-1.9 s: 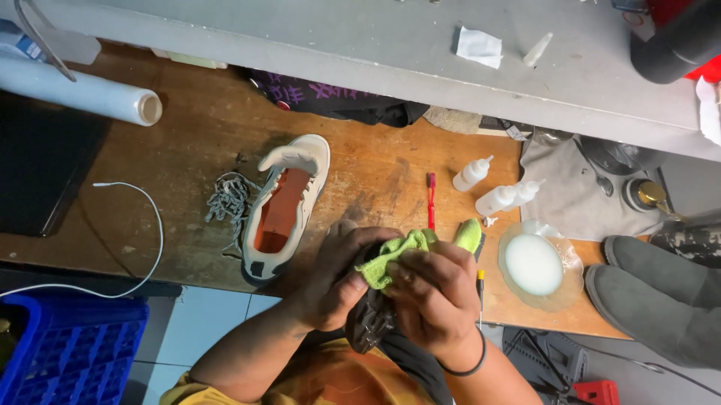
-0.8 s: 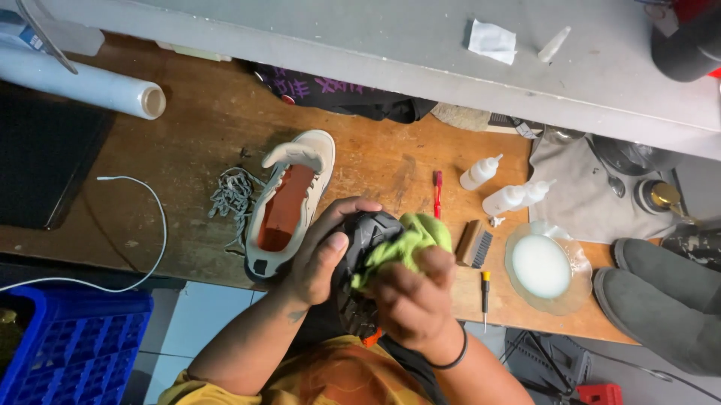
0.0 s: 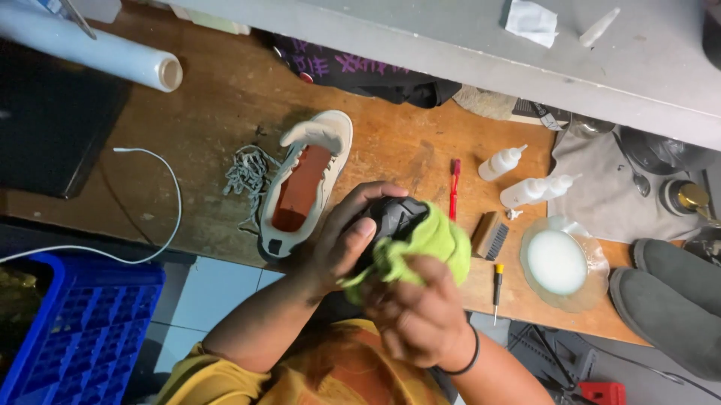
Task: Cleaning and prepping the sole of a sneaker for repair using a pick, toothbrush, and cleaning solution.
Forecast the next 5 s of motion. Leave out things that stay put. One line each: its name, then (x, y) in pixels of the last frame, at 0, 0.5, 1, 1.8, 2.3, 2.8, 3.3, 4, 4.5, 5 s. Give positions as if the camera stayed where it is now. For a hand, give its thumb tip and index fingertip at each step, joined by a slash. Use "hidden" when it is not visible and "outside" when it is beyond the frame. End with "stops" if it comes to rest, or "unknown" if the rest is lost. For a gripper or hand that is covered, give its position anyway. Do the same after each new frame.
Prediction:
sneaker with black and orange sole: (389, 231) (372, 230) (392, 268) (373, 266) (381, 267) (403, 316) (408, 316) (399, 286) (396, 300) (402, 309)
green cloth: (426, 247) (424, 241) (422, 229) (418, 185) (387, 193) stops
red toothbrush: (454, 189) (454, 189) (454, 189) (454, 189) (454, 189) (454, 189) (454, 189) (493, 242) (468, 304) (458, 313)
left hand: (367, 223)/(398, 193) (343, 207)/(373, 178) (369, 237)/(401, 192) (330, 238)/(354, 187) (274, 326)/(271, 254) (327, 375)/(363, 295) (389, 213)/(426, 203) (406, 193)/(435, 189) (413, 221)/(438, 215) (421, 239)/(448, 225)
right hand: (389, 301)/(382, 292) (381, 294)/(372, 284) (430, 240)/(417, 246) (423, 170)/(417, 163) (508, 252)/(470, 214) (445, 227)/(421, 212) (466, 212)/(467, 211) (505, 283)/(496, 273) (492, 316)/(491, 335) (473, 329)/(476, 329)

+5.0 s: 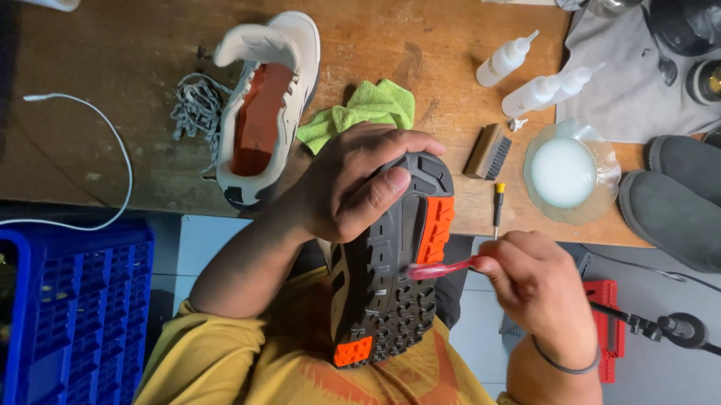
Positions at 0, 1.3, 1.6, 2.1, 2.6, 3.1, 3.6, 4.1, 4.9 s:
sneaker with black and orange sole: (389, 261) (399, 270) (401, 270) (415, 269) (417, 273) (418, 275) (414, 271) (421, 276) (425, 277)
red toothbrush: (456, 267) (465, 270) (471, 263) (493, 248) (504, 250) (515, 251) (520, 241) (529, 241) (561, 235)
left hand: (404, 173)/(441, 149) (433, 168)/(458, 156) (432, 167)/(460, 157) (446, 164)/(473, 159) (443, 159)/(483, 155) (446, 166)/(489, 156) (432, 157)/(476, 156) (426, 146)/(472, 113) (421, 140)/(467, 109)
right hand: (474, 262)/(478, 260) (463, 256)/(495, 245) (469, 251)/(500, 242) (480, 244)/(500, 234) (497, 244)/(515, 232) (495, 241)/(523, 228) (517, 238)/(535, 232) (503, 233)/(525, 231) (515, 214)/(541, 218)

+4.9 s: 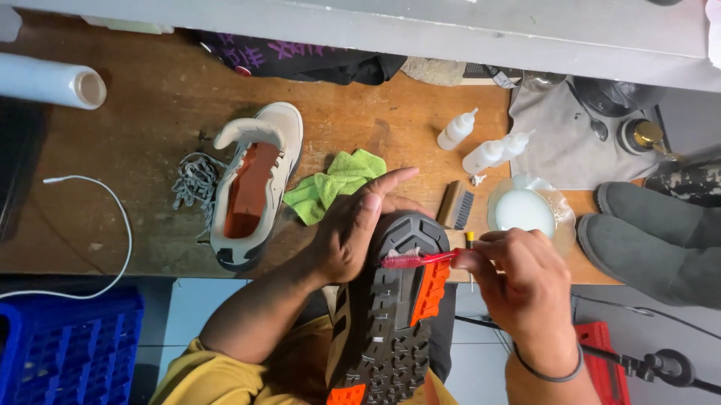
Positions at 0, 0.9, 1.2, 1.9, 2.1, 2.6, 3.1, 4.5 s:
sneaker with black and orange sole: (386, 315) (403, 332) (400, 328) (393, 323) (399, 328) (389, 328) (390, 327) (401, 322)
red toothbrush: (433, 258) (477, 228) (463, 238) (477, 254) (465, 244) (445, 263) (448, 280) (455, 295)
left hand: (372, 199)/(412, 173) (393, 227)/(437, 188) (391, 226)/(432, 186) (375, 227)/(431, 192) (380, 227)/(438, 198) (375, 215)/(421, 193) (394, 216)/(438, 200) (429, 219)/(457, 229)
right hand: (466, 256)/(488, 259) (506, 203)/(528, 230) (504, 198)/(524, 230) (502, 210)/(520, 240) (497, 208)/(511, 242) (509, 222)/(519, 258) (479, 211)/(507, 237) (473, 228)/(487, 241)

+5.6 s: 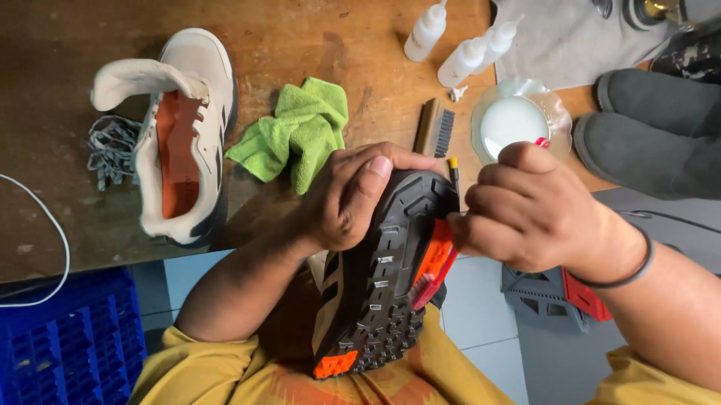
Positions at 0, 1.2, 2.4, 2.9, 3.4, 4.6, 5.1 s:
sneaker with black and orange sole: (381, 276) (377, 293) (351, 268) (342, 286) (351, 280) (351, 290) (347, 278)
red toothbrush: (447, 261) (438, 281) (405, 231) hidden hidden (442, 340) (437, 368)
left hand: (381, 160)/(431, 162) (362, 177)/(420, 171) (311, 144)/(372, 144) (287, 173)/(366, 158) (304, 162)/(369, 155) (308, 167)/(373, 160) (296, 151)/(362, 145)
right hand: (463, 204)/(496, 210) (509, 174)/(530, 204) (507, 153)/(518, 202) (497, 151)/(510, 187) (479, 172)/(492, 207) (496, 208)/(492, 249) (450, 202)/(461, 235)

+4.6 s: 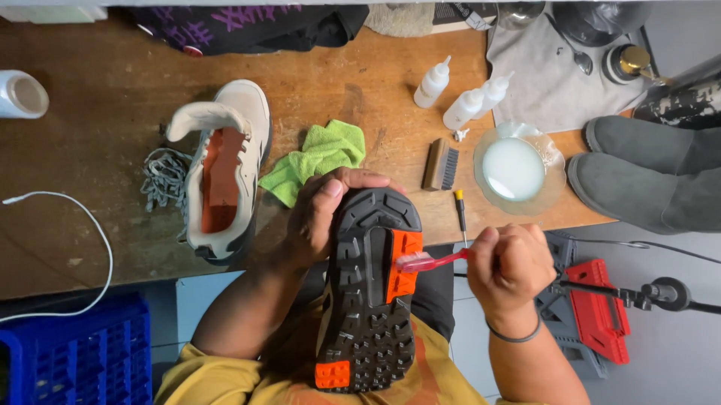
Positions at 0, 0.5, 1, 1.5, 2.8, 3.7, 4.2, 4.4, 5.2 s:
sneaker with black and orange sole: (368, 290) (365, 281) (329, 266) (254, 214) (324, 271) (327, 279) (331, 277) (333, 270) (335, 258)
red toothbrush: (445, 260) (437, 261) (373, 153) (371, 159) stops
wooden scrub brush: (440, 165) (440, 165) (440, 165) (427, 169) (399, 161) (267, 285) (273, 294) (298, 247) (327, 212)
beige sneaker with orange insole: (225, 171) (225, 171) (215, 167) (210, 179) stops
left hand: (336, 183)/(389, 181) (326, 171)/(379, 169) (294, 167)/(328, 150) (145, 188)/(170, 143) (282, 209)/(327, 166) (330, 200)/(358, 157) (312, 205)/(354, 174) (316, 201)/(352, 169) (309, 188)/(337, 164)
right hand: (495, 228)/(494, 266) (455, 224)/(465, 253) (402, 184)/(399, 164) (435, 192)/(431, 155) (461, 169)/(469, 119) (355, 295)/(363, 213) (358, 286)/(369, 216) (365, 260)/(382, 209) (353, 252)/(374, 207)

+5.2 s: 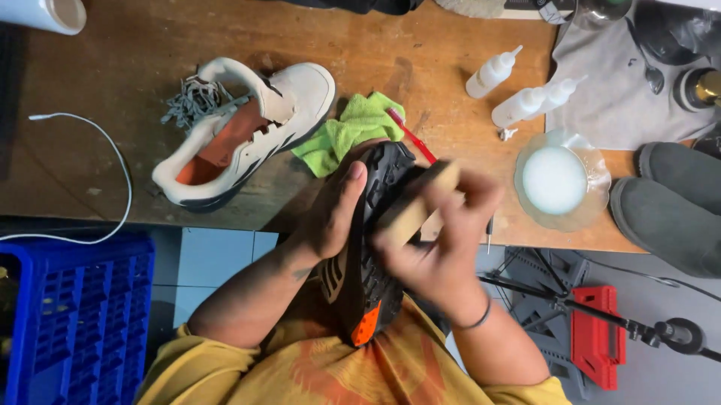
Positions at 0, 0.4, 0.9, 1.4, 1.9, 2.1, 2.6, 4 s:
sneaker with black and orange sole: (366, 245) (371, 243) (371, 231) (376, 257) (379, 251) (374, 250) (362, 247) (376, 234)
wooden scrub brush: (415, 206) (404, 272) (380, 264) (444, 205) (452, 226) (451, 227) (434, 257) (375, 351)
left hand: (354, 168)/(385, 147) (353, 169)/(391, 149) (357, 172)/(391, 153) (352, 180)/(396, 161) (352, 175)/(418, 177) (342, 166)/(392, 162) (336, 230)/(354, 158) (346, 163)/(358, 148)
right hand: (387, 243)/(416, 200) (373, 304)/(385, 260) (392, 260)/(401, 221) (397, 241)/(425, 191) (400, 258)/(425, 223) (381, 279)/(410, 239) (371, 305)/(392, 280) (379, 355)/(388, 317)

